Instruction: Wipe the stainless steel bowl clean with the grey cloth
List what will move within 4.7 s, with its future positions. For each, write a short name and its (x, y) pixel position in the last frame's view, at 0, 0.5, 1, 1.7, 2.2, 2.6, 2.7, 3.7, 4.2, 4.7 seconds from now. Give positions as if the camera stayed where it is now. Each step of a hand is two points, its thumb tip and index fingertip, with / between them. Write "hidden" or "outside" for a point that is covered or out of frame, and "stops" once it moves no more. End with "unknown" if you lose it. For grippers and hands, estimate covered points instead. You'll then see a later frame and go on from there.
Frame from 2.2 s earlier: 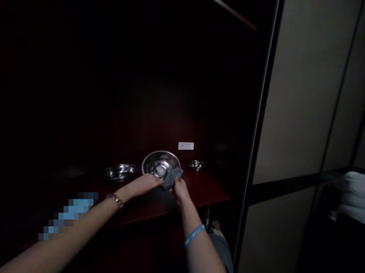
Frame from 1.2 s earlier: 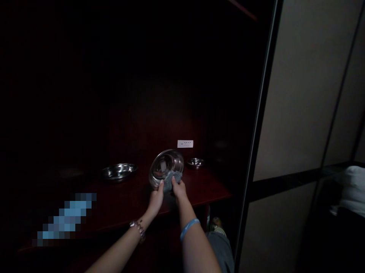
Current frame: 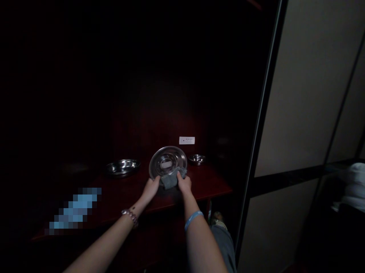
large stainless steel bowl: (168, 165) (172, 165) (169, 170) (167, 169) (170, 174) (163, 176) (156, 174) (161, 173) stops
grey cloth: (171, 179) (177, 176) (176, 182) (171, 182) (181, 181) (171, 182) (177, 171) (176, 184) stops
left hand: (161, 175)/(163, 175) (165, 173)/(163, 169) (160, 174)/(161, 172) (165, 178)/(165, 178) (164, 180)/(165, 178) (160, 185)/(161, 181) (154, 186)/(156, 178) (158, 186)/(158, 182) stops
right hand: (178, 173)/(178, 177) (183, 173)/(182, 174) (179, 177)/(181, 179) (177, 177)/(177, 180) (185, 173)/(186, 175) (179, 172)/(178, 173) (184, 169)/(184, 166) (163, 199)/(167, 190) stops

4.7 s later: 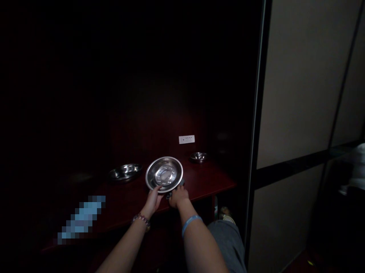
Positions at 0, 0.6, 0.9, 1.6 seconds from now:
grey cloth: (180, 185) (187, 181) (193, 160) (166, 180)
right hand: (168, 199)/(173, 190) (187, 188)/(185, 188) (196, 168)/(196, 163) (167, 194)/(162, 189)

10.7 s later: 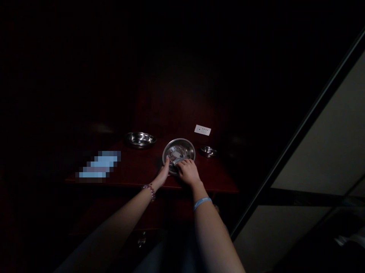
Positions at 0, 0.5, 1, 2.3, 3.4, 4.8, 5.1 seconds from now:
grey cloth: (179, 162) (189, 152) (173, 162) (179, 161) (174, 159) (173, 162) (170, 165)
right hand: (180, 170)/(176, 166) (187, 166)/(185, 155) (172, 167)/(169, 161) (180, 171)/(176, 162) (173, 165)/(179, 157) (168, 175)/(166, 158) (175, 175)/(166, 165)

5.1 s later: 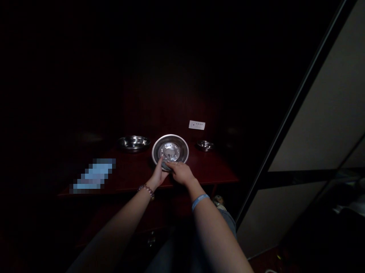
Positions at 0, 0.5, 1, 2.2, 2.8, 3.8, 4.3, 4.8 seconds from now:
large stainless steel bowl: (170, 152) (172, 153) (178, 156) (180, 156) (181, 157) (183, 158) (181, 156) (179, 153)
grey cloth: (167, 165) (200, 148) (202, 142) (170, 161) (170, 157) (182, 152) (182, 160) (176, 156)
right hand: (174, 173)/(164, 165) (205, 156)/(203, 150) (198, 154)/(203, 143) (168, 168)/(169, 156) (167, 170)/(168, 158) (181, 162)/(184, 151) (182, 164)/(182, 161) (172, 165)/(174, 159)

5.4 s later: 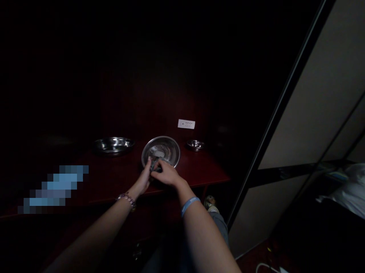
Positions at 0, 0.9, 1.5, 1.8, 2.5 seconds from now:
grey cloth: (156, 165) (177, 155) (178, 159) (179, 159) (173, 158)
right hand: (152, 173)/(154, 169) (171, 161)/(172, 160) (172, 168)/(177, 156) (175, 168)/(177, 160) (175, 163)/(171, 163)

